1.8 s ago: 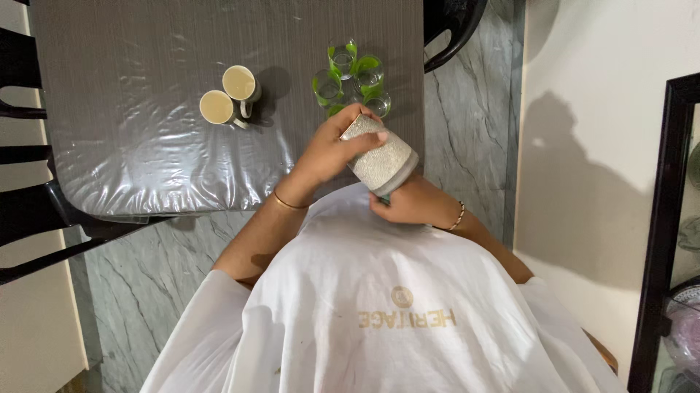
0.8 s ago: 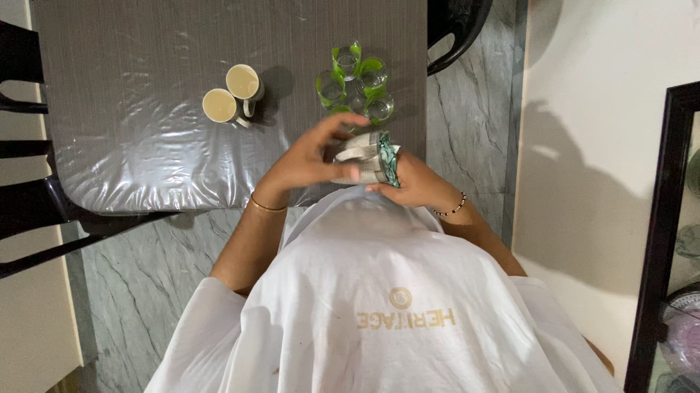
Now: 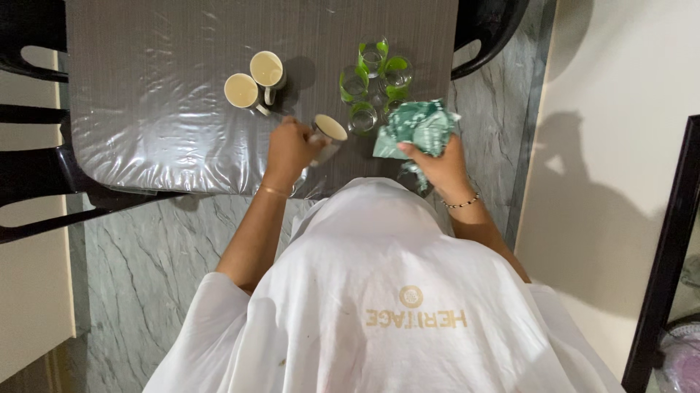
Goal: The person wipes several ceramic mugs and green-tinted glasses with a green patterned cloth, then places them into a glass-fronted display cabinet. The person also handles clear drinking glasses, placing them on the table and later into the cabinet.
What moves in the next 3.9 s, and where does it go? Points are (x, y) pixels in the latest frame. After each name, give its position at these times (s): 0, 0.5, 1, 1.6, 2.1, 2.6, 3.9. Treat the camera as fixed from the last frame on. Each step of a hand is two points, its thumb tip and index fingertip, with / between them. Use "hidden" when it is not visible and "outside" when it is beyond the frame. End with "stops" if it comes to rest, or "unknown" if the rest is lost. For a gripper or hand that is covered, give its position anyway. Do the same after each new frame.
cream ceramic mug with grey rim: (326, 136) (301, 83) (314, 74) (313, 96) stops
cream ceramic mug with grey rim: (268, 70) (268, 70) (268, 70) (256, 52) (309, 36) hidden (394, 153)
green patterned cloth: (418, 131) (440, 121) (444, 120) (437, 126) (409, 125) (386, 107) (455, 86)
left hand: (325, 143)/(310, 143) (307, 95)/(300, 102) (333, 103)/(321, 101) (270, 76)/(274, 72) (308, 67)/(304, 55) (350, 105)/(364, 92) (343, 109)/(387, 119)
right hand: (401, 145)/(409, 130) (421, 129)/(431, 114) (429, 127)/(442, 109) (431, 130)/(441, 111) (427, 142)/(418, 115) (368, 151)/(369, 127) (484, 53)/(443, 19)

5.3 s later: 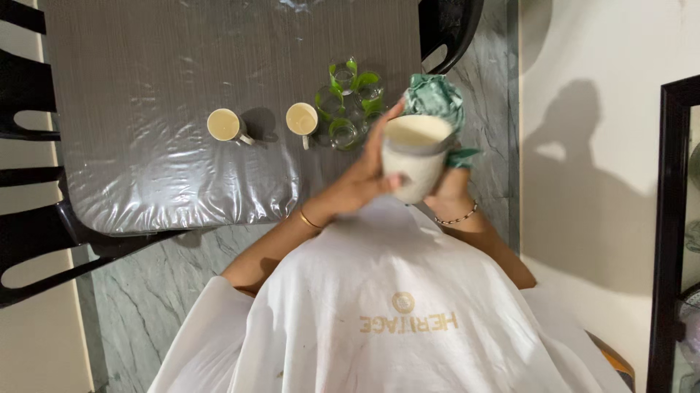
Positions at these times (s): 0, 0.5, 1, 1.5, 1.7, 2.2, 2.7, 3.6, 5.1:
cream ceramic mug with grey rim: (415, 156) (376, 153) (360, 145) (350, 150) (332, 133) (362, 142) (338, 137) (319, 140) hidden
green patterned cloth: (435, 107) (412, 155) (405, 212) (404, 155) (386, 200) (409, 143) (402, 136) (443, 119) (392, 205)
left hand: (407, 183)/(398, 104) (397, 194)/(394, 122) (381, 204)/(383, 155) (353, 147)/(366, 122) (356, 151)/(365, 120) (350, 119)/(365, 118) (335, 106)/(338, 109) (295, 97)/(322, 105) (377, 195)/(377, 157)
right hand: (450, 131)/(416, 116) (413, 176)/(424, 161) (390, 205)/(379, 169) (378, 193)/(356, 173) (375, 204)/(360, 177) (364, 167)/(348, 147) (372, 181)/(371, 174) (430, 129)/(441, 106) (398, 140)/(387, 134)

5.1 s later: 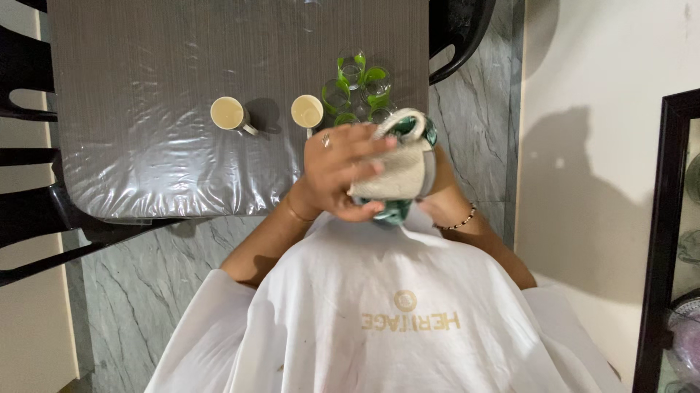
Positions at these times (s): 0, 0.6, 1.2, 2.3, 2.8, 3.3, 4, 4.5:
cream ceramic mug with grey rim: hidden (361, 146) (327, 126) (312, 134) stops
cream ceramic mug with grey rim: (229, 114) (229, 114) (229, 114) (221, 77) (290, 69) (277, 62) (328, 95) (373, 148)
green patterned cloth: (396, 207) (415, 151) (415, 145) (417, 138) (394, 97) (380, 126) (377, 139) (411, 129)
left hand: (386, 198)/(389, 159) (368, 180)/(377, 135) (347, 153)/(334, 121) (264, 108)/(261, 103) (324, 121)/(333, 122) (346, 117)/(358, 116) (307, 125)/(356, 126) (384, 197)/(374, 178)
right hand: (406, 143)/(395, 137) (415, 147)/(417, 144) (409, 136)/(408, 132) (426, 132)/(419, 116) (417, 81)/(401, 74) (358, 171)/(363, 153) (365, 174)/(367, 163) (404, 127)/(375, 132)

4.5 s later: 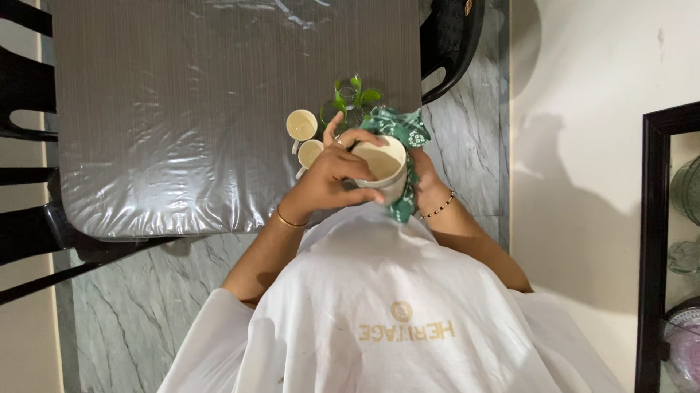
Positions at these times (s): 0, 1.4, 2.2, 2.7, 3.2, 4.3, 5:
cream ceramic mug with grey rim: (380, 167) (387, 176) (372, 172) (376, 185) (373, 182) (365, 180) (367, 163)
green patterned cloth: (400, 136) (417, 124) (386, 178) (417, 170) (376, 215) (354, 214) (362, 205)
left hand: (379, 207)/(369, 189) (402, 208)/(382, 149) (381, 195)/(368, 144) (374, 201)/(386, 160) (368, 202)/(383, 158) (352, 133)/(365, 150) (355, 133)/(357, 130)
right hand: (393, 135)/(365, 140) (428, 129)/(410, 126) (383, 226)/(381, 189) (383, 212)/(369, 186) (390, 219)/(375, 195) (356, 208)/(348, 180) (362, 200)/(357, 182)

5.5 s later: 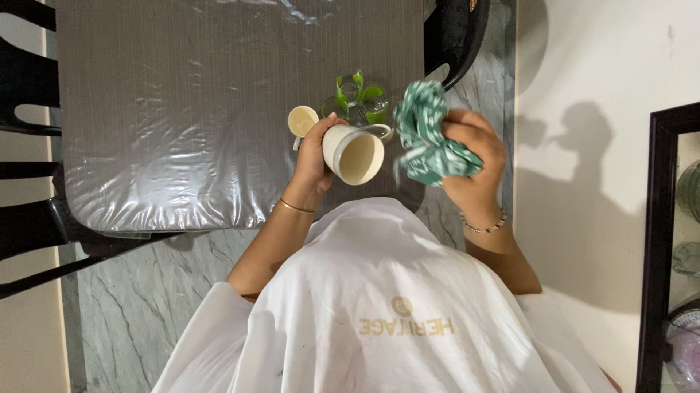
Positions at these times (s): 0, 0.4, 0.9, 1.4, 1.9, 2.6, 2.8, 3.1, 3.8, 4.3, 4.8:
cream ceramic mug with grey rim: (353, 154) (363, 176) (368, 160) (366, 176) (356, 162) (397, 170) (388, 150) (368, 165) (355, 195) (367, 195) (361, 161)
green patterned cloth: (430, 136) (374, 154) (373, 160) (416, 147) (378, 149) hidden (438, 134) (401, 152) (439, 167) hidden (403, 170)
left hand: (331, 116)/(345, 125) (344, 130)/(359, 128) (347, 134)/(352, 130) (331, 168)/(339, 151) (316, 129)/(355, 111) (381, 196)/(381, 149) (364, 173)/(366, 91) (367, 155)/(350, 124) (344, 195)/(321, 152) (363, 183)/(352, 154) (346, 171)/(360, 133)
right hand: (421, 158)/(433, 135) (370, 171)/(350, 152) (355, 179)/(353, 179) (380, 173)/(410, 159) (363, 179)/(360, 169) (380, 157)/(376, 138) (390, 147)/(401, 127) (381, 162)/(389, 141) (439, 145)/(447, 119) (396, 171)/(384, 146) (397, 151)/(387, 149)

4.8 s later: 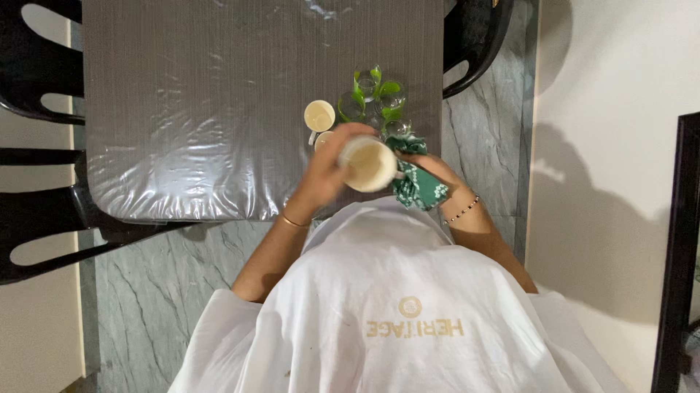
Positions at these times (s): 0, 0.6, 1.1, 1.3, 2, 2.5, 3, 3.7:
cream ceramic mug with grey rim: (367, 164) (276, 128) (279, 123) (279, 130) (302, 126) stops
green patterned cloth: (416, 178) (361, 110) (361, 123) (342, 128) (355, 129) stops
drinking glass with green pattern: (397, 129) (397, 129) (397, 129) (397, 129) (392, 107) (320, 98) (273, 136) (499, 261)
drinking glass with green pattern: hidden (345, 105) (345, 105) (345, 105) (345, 105) (345, 105) (376, 111) (515, 194)
left hand: (352, 173)/(366, 135) (278, 136)/(267, 125) (286, 125)/(274, 122) (283, 133)/(275, 131) (317, 141)/(302, 129) (332, 145)/(300, 116) (279, 177)/(260, 149) (394, 219)/(399, 169)
right hand: (403, 153)/(392, 151) (405, 120)/(398, 123) (374, 147)/(371, 149) (364, 154)/(373, 141) (404, 126)/(412, 132) (364, 154)/(353, 145) (366, 134)/(386, 102) (515, 198)/(498, 165)

